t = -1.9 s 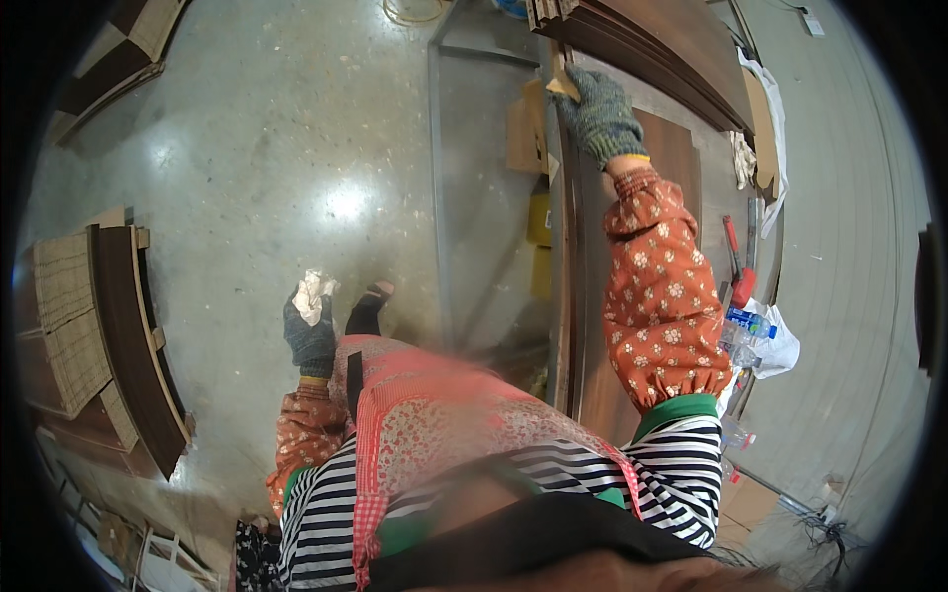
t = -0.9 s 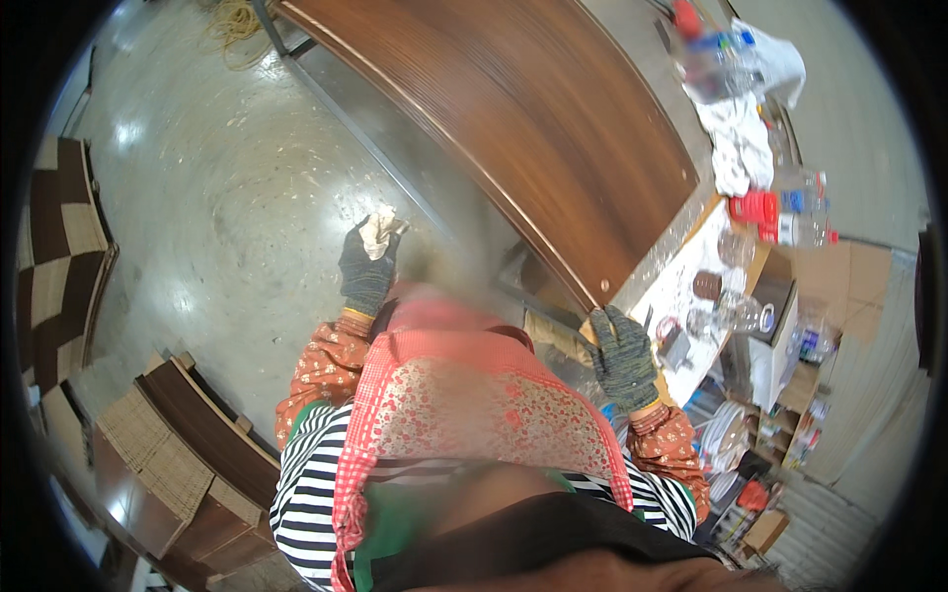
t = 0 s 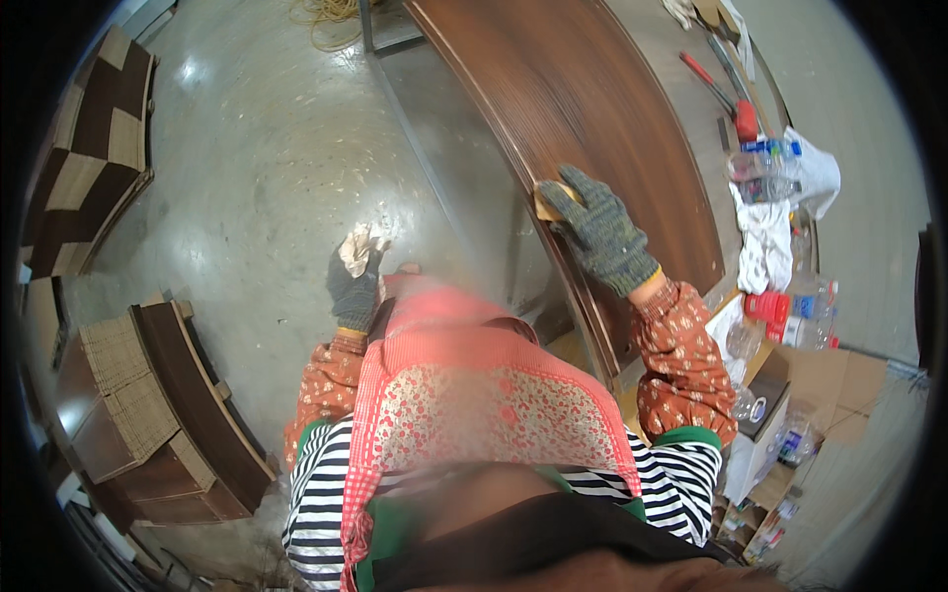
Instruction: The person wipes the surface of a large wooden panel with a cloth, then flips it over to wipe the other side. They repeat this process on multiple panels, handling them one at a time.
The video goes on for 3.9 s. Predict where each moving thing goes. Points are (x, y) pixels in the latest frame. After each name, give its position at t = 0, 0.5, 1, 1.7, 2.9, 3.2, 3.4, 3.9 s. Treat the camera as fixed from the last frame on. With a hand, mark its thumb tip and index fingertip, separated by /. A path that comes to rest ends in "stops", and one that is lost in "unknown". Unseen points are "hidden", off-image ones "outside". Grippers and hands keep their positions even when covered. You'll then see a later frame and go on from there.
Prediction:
crumpled white cloth: (358, 249) (310, 240) (313, 225) (319, 204) outside (448, 123) (388, 36) (392, 31)
small yellow sanding pad: (551, 201) (452, 54) (474, 105) (512, 204) (675, 320) (670, 319) stops
left hand: (379, 247)/(361, 229) (323, 229)/(314, 222) (320, 214)/(323, 214) (331, 193)/(326, 186) outside (436, 146)/(467, 107) (399, 53)/(402, 16) (399, 50)/(404, 21)
right hand: (560, 223)/(547, 188) (468, 63)/(438, 43) (484, 108)/(454, 89) (513, 206)/(486, 165) (682, 325)/(680, 308) (678, 325)/(676, 307) stops

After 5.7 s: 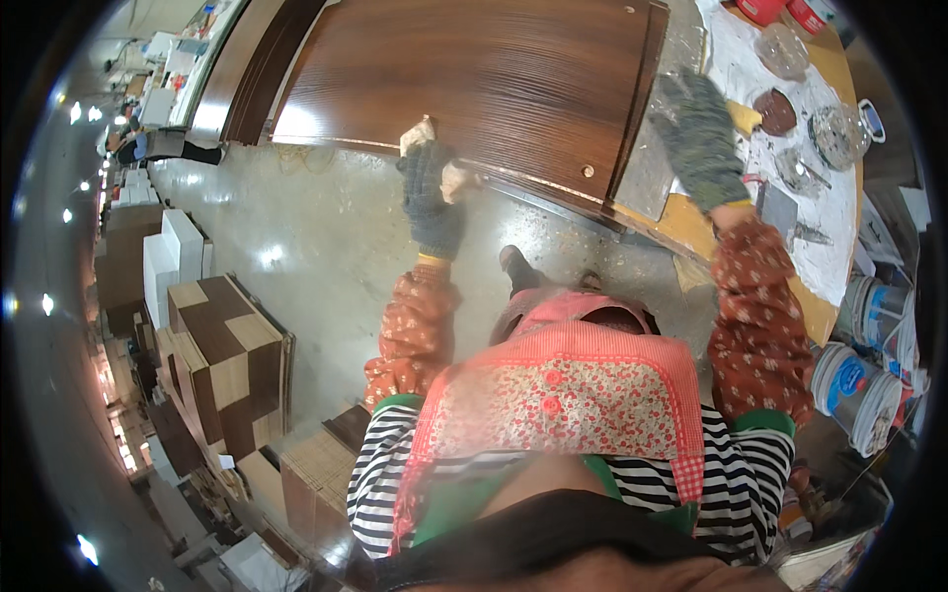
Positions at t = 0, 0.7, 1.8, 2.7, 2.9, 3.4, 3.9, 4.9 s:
crumpled white cloth: (432, 152) (525, 181) (279, 132) (280, 132) (269, 132) (317, 129) (358, 144) (469, 131)
left hand: (470, 174)/(457, 142) (548, 207)/(541, 178) (286, 136)/(277, 132) (285, 133)/(272, 134) (276, 129)/(266, 128) (307, 130)/(303, 121) (371, 135)/(360, 115) (414, 161)/(425, 115)
right hand: (659, 113)/(663, 75) (586, 115)/(582, 85) (649, 139)/(647, 108) (662, 139)/(665, 112) (658, 138)/(660, 111) (660, 135)/(669, 112) (654, 137)/(663, 113) (462, 158)/(473, 124)

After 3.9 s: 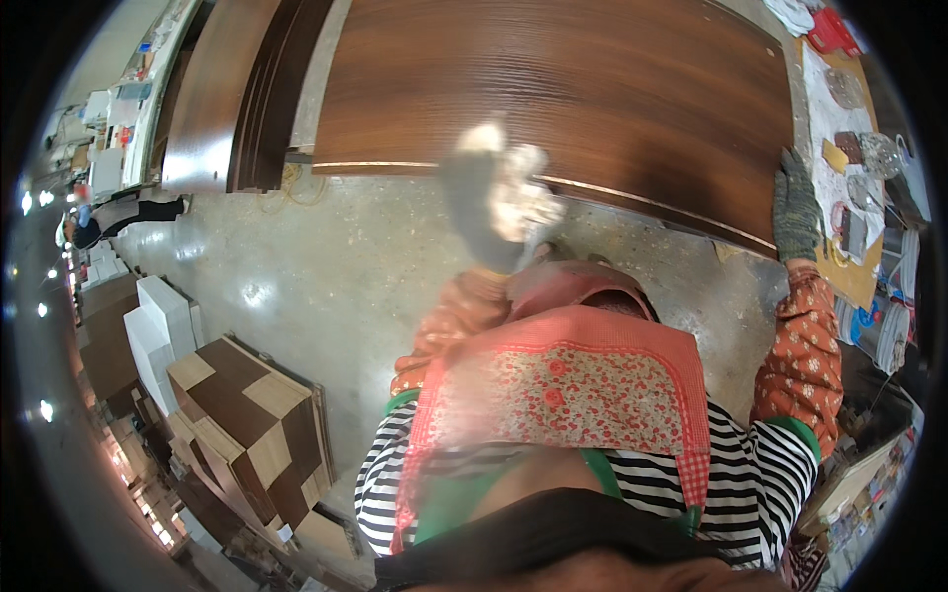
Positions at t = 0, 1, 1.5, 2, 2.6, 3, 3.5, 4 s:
crumpled white cloth: (512, 186) (689, 188) (815, 239) (726, 154) (737, 23) hidden outside outside
left hand: (530, 173)/(512, 143) (575, 205)/(609, 151) (514, 166)/(550, 127) (530, 177)/(557, 134) (589, 199)/(589, 148) (575, 185)/(575, 147) (575, 185)/(570, 151) (532, 82)/(468, 18)
right hand: (781, 176)/(785, 153) (681, 218)/(694, 181) (795, 247)/(821, 239) (706, 185)/(716, 139) (734, 21)/(742, 18) unknown

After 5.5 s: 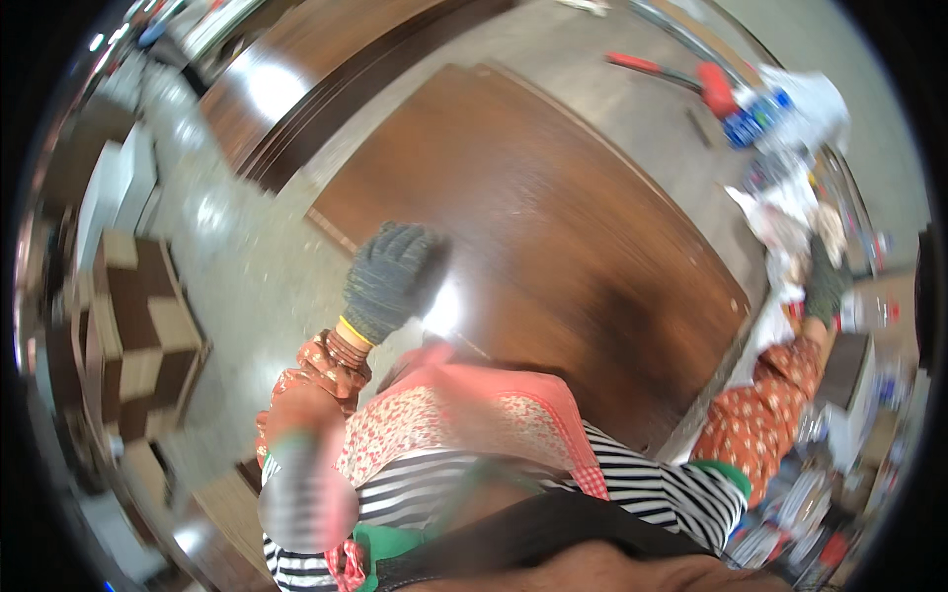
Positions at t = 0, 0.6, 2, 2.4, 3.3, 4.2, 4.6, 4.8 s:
crumpled white cloth: (828, 234) (767, 139) (358, 219) (327, 192) (435, 271) (461, 306) (396, 253) (526, 355)
left hand: (436, 270)/(445, 238) (421, 295)/(427, 261) (484, 311)/(487, 303) (486, 321)/(489, 314) (439, 347)/(432, 340) (403, 160)/(417, 133) stops
right hand: (809, 235)/(827, 239) (753, 144)/(752, 126) (374, 236)/(346, 204) (341, 214)/(316, 190) (435, 303)/(424, 274) (440, 310)/(456, 290) (369, 251)/(378, 226) (509, 352)/(528, 340)

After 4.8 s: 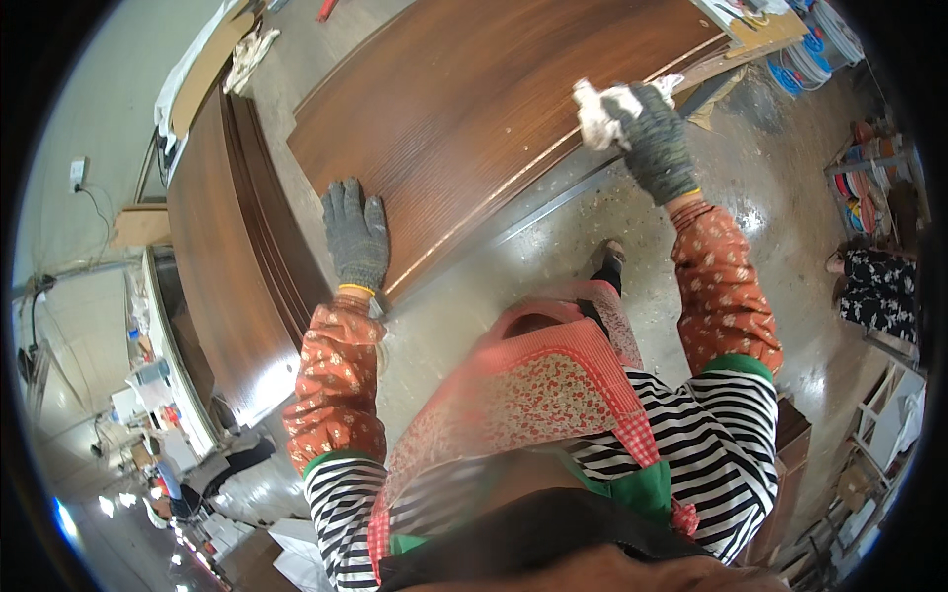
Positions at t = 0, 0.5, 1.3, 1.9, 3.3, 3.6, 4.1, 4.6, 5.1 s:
crumpled white cloth: (615, 110) (546, 161) (662, 82) (645, 99) (744, 29) (688, 22) (742, 16) outside outside
left hand: (374, 203)/(350, 184) (370, 209)/(348, 189) (534, 190)/(526, 120) (511, 193)/(522, 125) (506, 193)/(521, 128) (516, 194)/(519, 129) (535, 194)/(534, 128) (546, 189)/(544, 134) (515, 192)/(512, 138)
right hand: (609, 130)/(599, 102) (537, 189)/(522, 160) (635, 109)/(633, 65) (630, 114)/(618, 78) (739, 41)/(742, 19) (696, 33)/(701, 14) (740, 22)/(748, 18) outside outside

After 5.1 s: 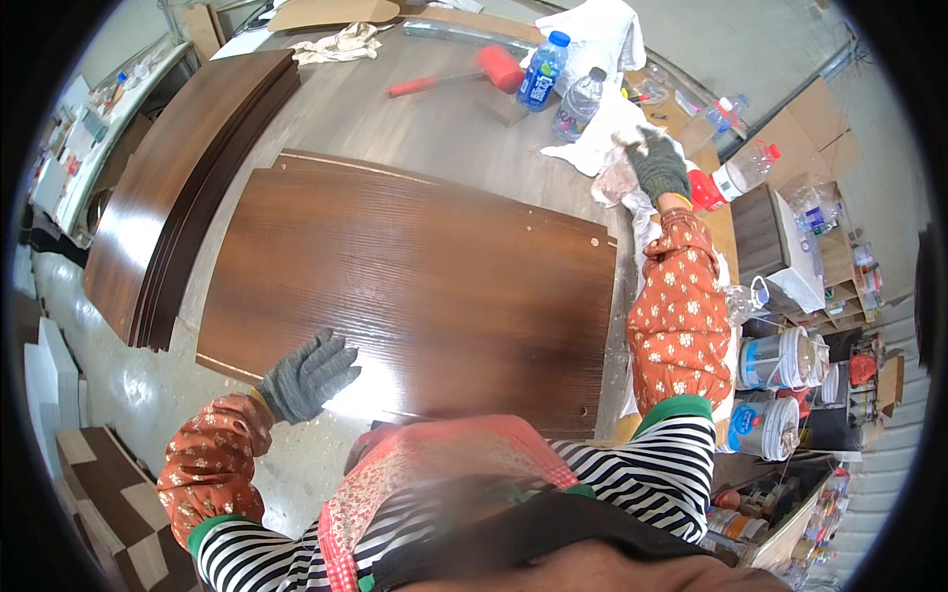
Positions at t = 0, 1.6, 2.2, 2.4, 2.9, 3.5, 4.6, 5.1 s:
crumpled white cloth: (631, 136) (600, 100) (258, 335) (218, 315) (497, 393) (359, 375) (510, 408) (369, 394)
left hand: (328, 396)/(356, 368) (316, 367)/(327, 322) (416, 393)/(423, 370) (412, 417)/(420, 397) (278, 402)/(282, 379) (247, 337)/(260, 304) (244, 332)/(248, 295) (287, 368)/(303, 334)
right hand: (635, 148)/(646, 126) (585, 119)/(597, 96) (273, 363)/(244, 349) (234, 339)/(206, 328) (497, 418)/(471, 388) (339, 395)/(327, 361) (481, 411)/(492, 382) (346, 404)/(342, 374)

